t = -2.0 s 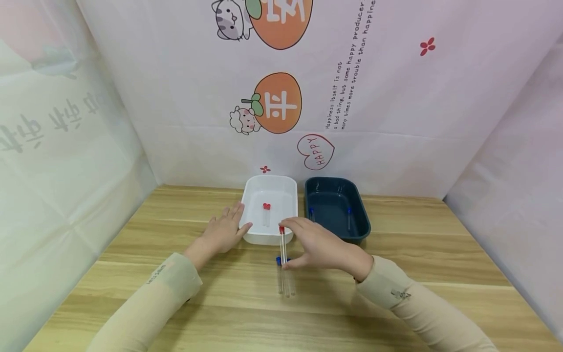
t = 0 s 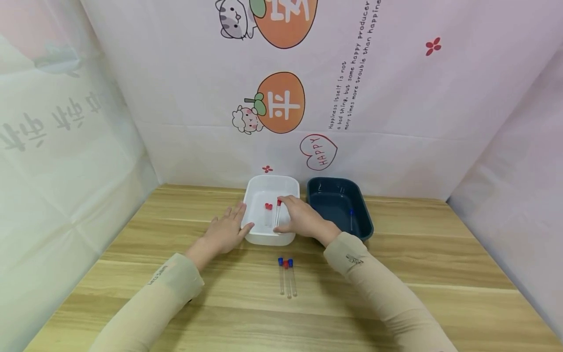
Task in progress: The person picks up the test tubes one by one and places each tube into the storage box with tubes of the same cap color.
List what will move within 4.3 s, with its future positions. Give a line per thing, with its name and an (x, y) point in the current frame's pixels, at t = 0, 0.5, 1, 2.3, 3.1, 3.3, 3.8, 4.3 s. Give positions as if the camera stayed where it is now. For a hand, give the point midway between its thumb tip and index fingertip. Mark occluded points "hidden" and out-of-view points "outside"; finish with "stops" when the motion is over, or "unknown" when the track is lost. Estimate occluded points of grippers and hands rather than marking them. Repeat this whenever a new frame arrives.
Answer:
right hand: (282, 215) (280, 209) (282, 207) (277, 216) (277, 217) (277, 216) (274, 210) (274, 206)

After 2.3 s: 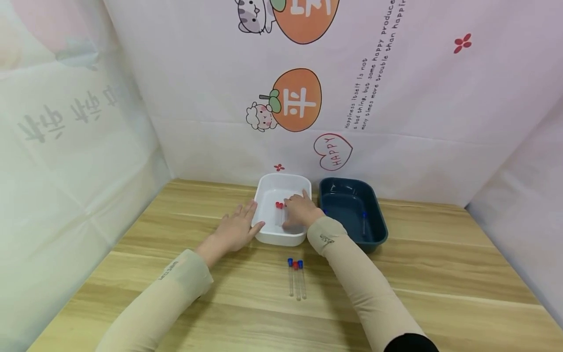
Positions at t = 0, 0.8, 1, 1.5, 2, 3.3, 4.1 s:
right hand: (288, 215) (288, 217) (287, 216) (285, 209) (285, 205) (296, 218) (310, 247)

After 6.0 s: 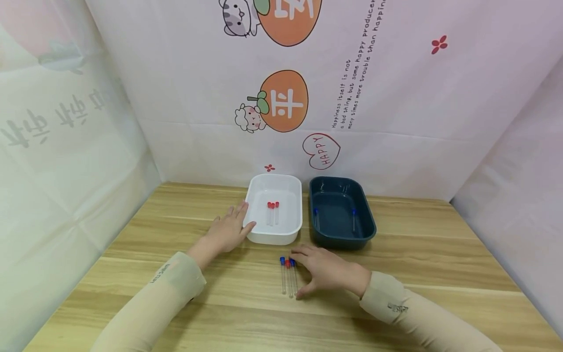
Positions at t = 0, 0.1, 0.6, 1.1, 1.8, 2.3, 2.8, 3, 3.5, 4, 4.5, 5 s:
blue-capped test tube: (295, 277) (295, 277) (294, 277) (295, 277) (296, 274) (297, 265) (305, 252) (310, 246) (324, 233) (330, 219) (335, 213) (336, 213)
right hand: (298, 275) (298, 275) (297, 274) (298, 276) (297, 272) (299, 263) (308, 251) (312, 246) (327, 232) (334, 217) (339, 211) (340, 211)

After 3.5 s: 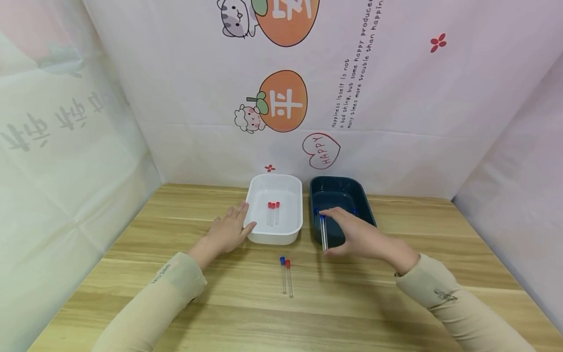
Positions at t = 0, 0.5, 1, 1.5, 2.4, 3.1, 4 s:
blue-capped test tube: (324, 233) (330, 218) (335, 213) (336, 212) (331, 214) (326, 217) (324, 219)
right hand: (327, 232) (334, 217) (339, 211) (340, 211) (335, 212) (331, 216) (328, 218)

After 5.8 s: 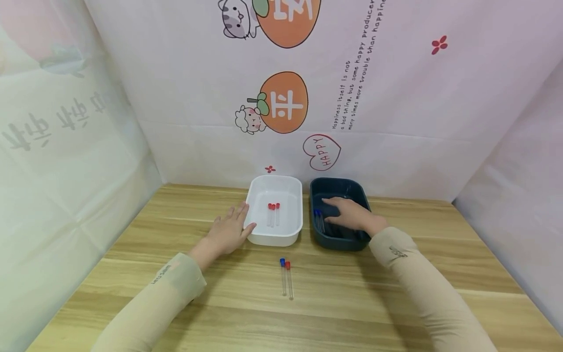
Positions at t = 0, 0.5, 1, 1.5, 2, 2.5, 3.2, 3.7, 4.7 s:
right hand: (330, 210) (328, 205) (328, 210) (327, 222) (316, 243) (304, 263) (295, 275) stops

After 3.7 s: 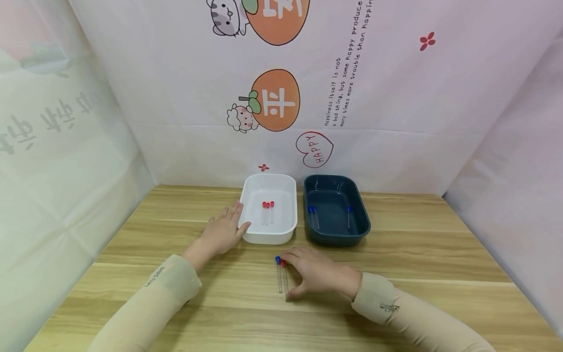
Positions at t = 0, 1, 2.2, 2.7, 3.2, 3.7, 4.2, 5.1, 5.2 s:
red-capped test tube: (286, 278) (286, 277) (289, 263) (287, 248) (285, 237) (283, 224) (281, 219) (282, 206) (282, 206)
right hand: (289, 276) (289, 275) (292, 261) (291, 248) (289, 235) (286, 225) (284, 218) (286, 205) (286, 206)

